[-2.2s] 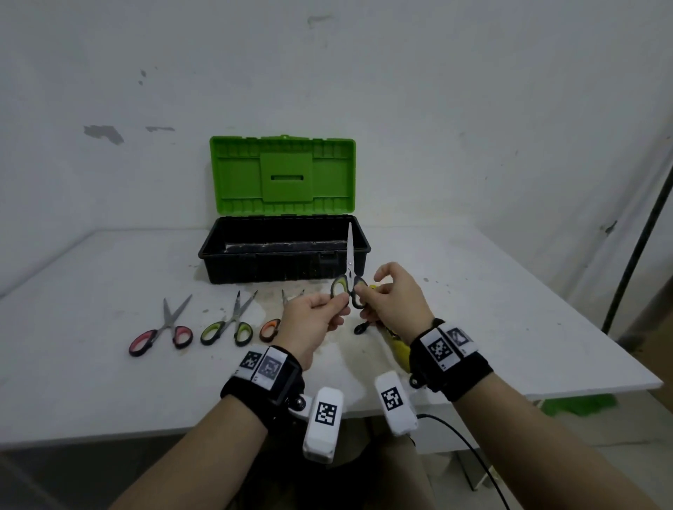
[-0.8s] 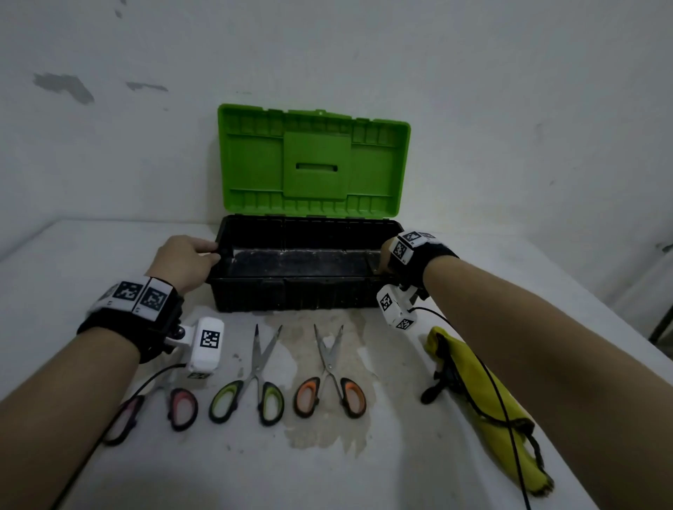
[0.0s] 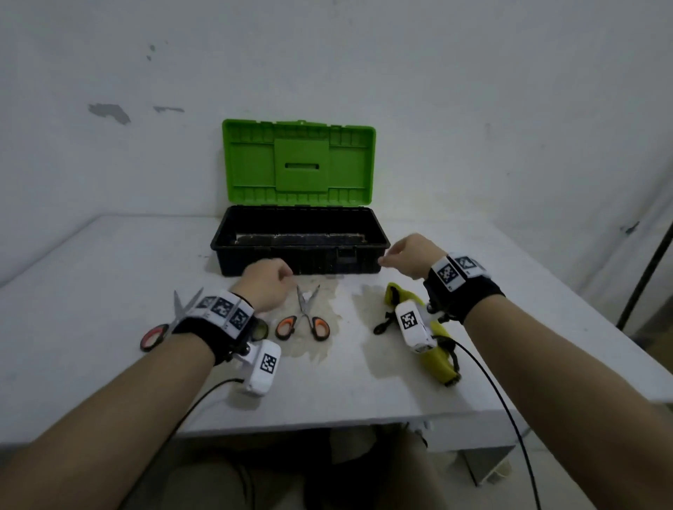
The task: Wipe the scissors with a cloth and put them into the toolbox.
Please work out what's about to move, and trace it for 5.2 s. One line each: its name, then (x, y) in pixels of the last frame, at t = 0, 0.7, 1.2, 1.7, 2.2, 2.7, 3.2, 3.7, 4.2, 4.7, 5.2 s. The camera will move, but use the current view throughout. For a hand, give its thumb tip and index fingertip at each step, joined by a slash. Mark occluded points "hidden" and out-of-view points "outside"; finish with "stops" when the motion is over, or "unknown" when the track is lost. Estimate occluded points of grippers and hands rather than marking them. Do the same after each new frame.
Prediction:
orange-handled scissors: (305, 315) (303, 315) (316, 301) (321, 297) (324, 300) (320, 311) (326, 311) (336, 317) (343, 314) (346, 314) (348, 317)
yellow cloth: (423, 334) (423, 326) (405, 325) (398, 317) (392, 327) (370, 334) (369, 342) (368, 346) (370, 349) (401, 321) (386, 336)
left hand: (294, 279)/(291, 278) (292, 312)/(293, 314) (306, 299)/(307, 301) (313, 299)/(312, 302) (314, 302)/(316, 304) (327, 315)/(317, 323) (333, 315)/(326, 320) (345, 318)/(335, 327) (353, 317)/(340, 327) (353, 317)/(337, 331) (356, 323)/(336, 334)
right hand: (379, 259)/(388, 265) (403, 303)/(420, 302) (393, 296)/(381, 291) (392, 271)/(396, 283) (379, 265)/(391, 283) (373, 292)/(373, 301) (366, 299)/(362, 295) (346, 311)/(354, 295) (351, 304)/(352, 293) (397, 274)/(396, 270) (379, 289)/(377, 288)

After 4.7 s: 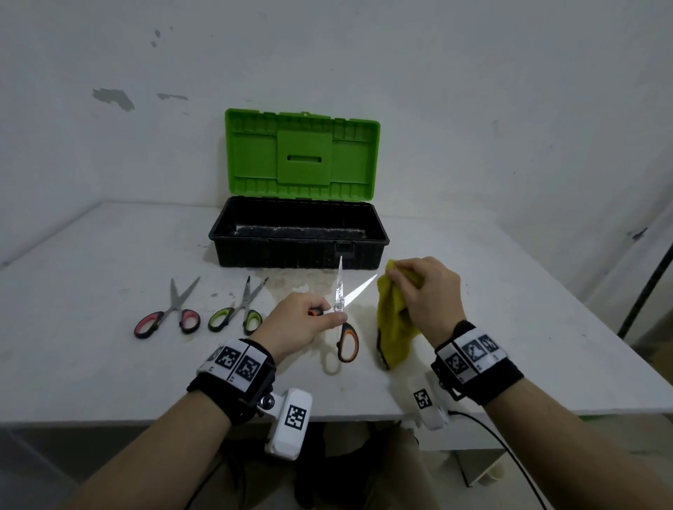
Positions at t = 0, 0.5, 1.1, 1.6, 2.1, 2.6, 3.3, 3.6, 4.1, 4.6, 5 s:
orange-handled scissors: (340, 309) (341, 312) (325, 315) (343, 309) (344, 313) (322, 297) (309, 285) (301, 279) (318, 289) (317, 294) (314, 293)
yellow cloth: (394, 318) (379, 332) (389, 332) (372, 350) (381, 335) (379, 325) (381, 309) (385, 333) (370, 340) (375, 336) (363, 331)
left hand: (346, 312)/(330, 325) (348, 318)/(329, 328) (334, 317)/(312, 328) (350, 312)/(335, 322) (349, 317)/(332, 327) (324, 290)/(320, 299) (311, 282)/(309, 284) (299, 274)/(299, 284) (319, 290)/(328, 289) (321, 290)/(326, 307) (332, 295)/(332, 317)
right hand: (393, 270)/(392, 267) (374, 285)/(372, 283) (385, 277)/(384, 273) (358, 303)/(360, 302) (388, 278)/(385, 277) (380, 278)/(379, 274) (398, 263)/(393, 263) (377, 281)/(386, 268) (359, 303)/(355, 293) (363, 292)/(356, 279) (344, 298)/(348, 290)

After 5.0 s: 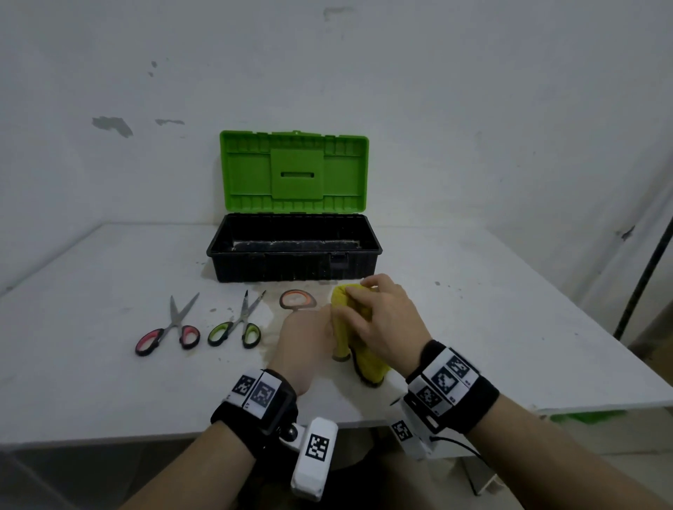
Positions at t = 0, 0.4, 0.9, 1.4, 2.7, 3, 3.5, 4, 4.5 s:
orange-handled scissors: (310, 304) (321, 304) (328, 306) (327, 309) (331, 309) (331, 310) (320, 320) stops
yellow cloth: (359, 339) (372, 334) (380, 331) (371, 351) (381, 334) (379, 337) (386, 324) (351, 373) (351, 366)
left hand: (328, 306)/(329, 326) (326, 305)/(329, 318) (328, 306)/(329, 324) (329, 309)/(330, 325) (330, 308)/(330, 324) (330, 307)/(333, 322) (304, 297)/(321, 318) (299, 296)/(319, 330) (298, 298)/(316, 329)
right hand: (339, 307)/(343, 300) (365, 288)/(359, 280) (373, 276)/(369, 274) (358, 302)/(353, 301) (373, 282)/(370, 282) (361, 299)/(360, 295) (377, 281)/(374, 281) (331, 322)/(327, 326) (335, 322)/(333, 325)

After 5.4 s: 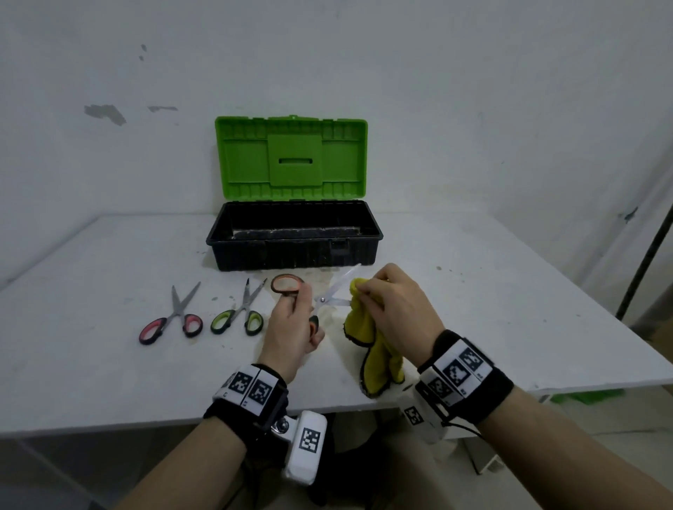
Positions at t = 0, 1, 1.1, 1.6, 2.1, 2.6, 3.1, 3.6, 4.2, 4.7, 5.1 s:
orange-handled scissors: (318, 300) (318, 289) (321, 296) (335, 311) (338, 314) (339, 313) (341, 313) (341, 311) (343, 314) (343, 305) (340, 306)
yellow cloth: (373, 339) (393, 328) (392, 329) (374, 350) (388, 318) (388, 318) (378, 329) (374, 338) (378, 333) (377, 331) (372, 338)
left hand: (306, 284)/(311, 309) (319, 299)/(312, 295) (318, 300)/(316, 295) (338, 308)/(335, 322) (338, 309)/(337, 324) (340, 309)/(338, 324) (341, 308)/(337, 323) (342, 304)/(339, 321) (344, 310)/(340, 323) (339, 307)/(339, 306) (336, 304)/(336, 309)
right hand: (362, 292)/(359, 297) (385, 286)/(380, 284) (383, 288)/(379, 285) (353, 314)/(348, 303) (382, 276)/(381, 274) (382, 278)/(379, 275) (368, 289)/(366, 287) (358, 299)/(355, 294) (367, 293)/(364, 289) (365, 295)/(361, 293) (357, 306)/(353, 299)

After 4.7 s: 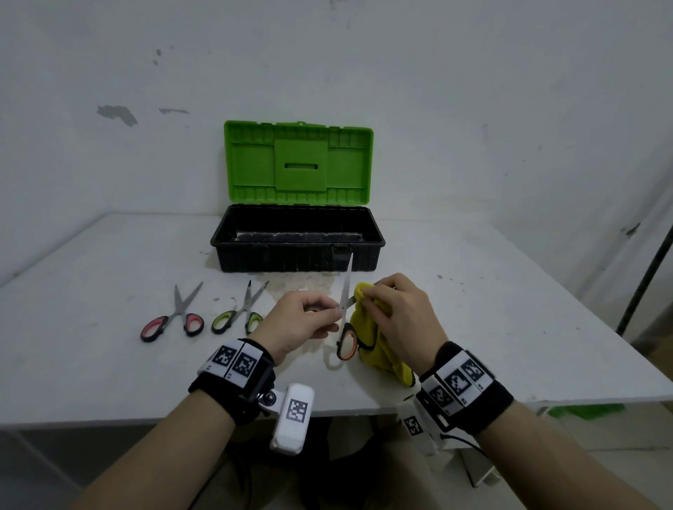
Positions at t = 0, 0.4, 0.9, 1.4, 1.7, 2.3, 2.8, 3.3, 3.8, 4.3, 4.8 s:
orange-handled scissors: (344, 309) (341, 310) (338, 323) (339, 325) (341, 325) (342, 329) (343, 330) (345, 328) (344, 331) (344, 313) (349, 320)
yellow cloth: (376, 336) (371, 343) (370, 351) (372, 330) (367, 341) (375, 333) (370, 346) (369, 353) (370, 357) (379, 357) (381, 357)
left hand: (340, 311)/(339, 310) (336, 308)/(336, 313) (334, 321)/(337, 333) (341, 315)/(339, 330) (342, 317)/(340, 331) (343, 320)/(341, 334) (347, 324)/(342, 337) (347, 321)/(343, 337) (345, 325)/(342, 341) (341, 306)/(342, 325) (328, 314)/(337, 311)
right hand: (366, 300)/(362, 298) (357, 311)/(354, 303) (346, 324)/(342, 322) (358, 297)/(356, 293) (355, 307)/(351, 303) (363, 291)/(360, 289) (354, 300)/(353, 300) (352, 309)/(349, 306) (351, 314)/(347, 313) (355, 315)/(350, 312) (359, 318)/(355, 313)

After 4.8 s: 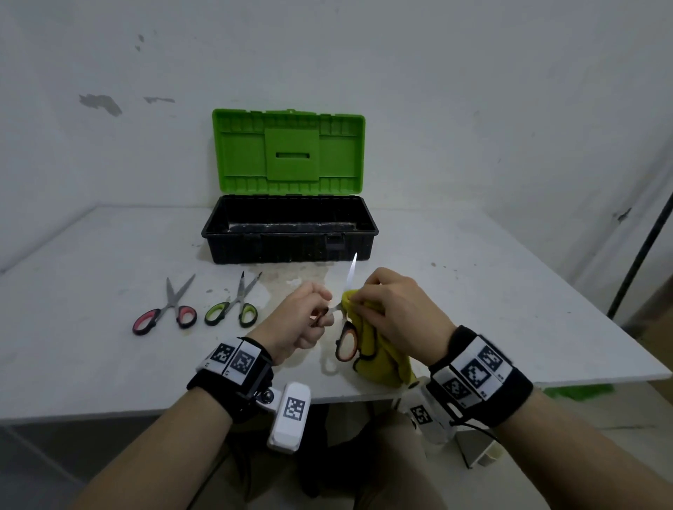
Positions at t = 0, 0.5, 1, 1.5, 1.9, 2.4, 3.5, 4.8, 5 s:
orange-handled scissors: (343, 308) (335, 318) (337, 316) (337, 323) (332, 297) (334, 287) (342, 265) hidden hidden
yellow cloth: (374, 344) (367, 349) (371, 343) (365, 352) (397, 345) (400, 321) (400, 329) stops
left hand: (321, 303)/(330, 300) (322, 285)/(319, 312) (312, 285)/(314, 309) (319, 280)/(320, 308) (301, 276)/(304, 301) (302, 272)/(307, 293) (331, 281)/(335, 286) (210, 219)/(217, 228) (210, 219)/(217, 224)
right hand: (352, 306)/(348, 301) (339, 312)/(336, 310) (344, 306)/(341, 303) (335, 319)/(331, 317) (377, 307)/(376, 306) (388, 294)/(388, 286) (351, 276)/(359, 276) (307, 234)/(317, 230) (313, 232)/(321, 228)

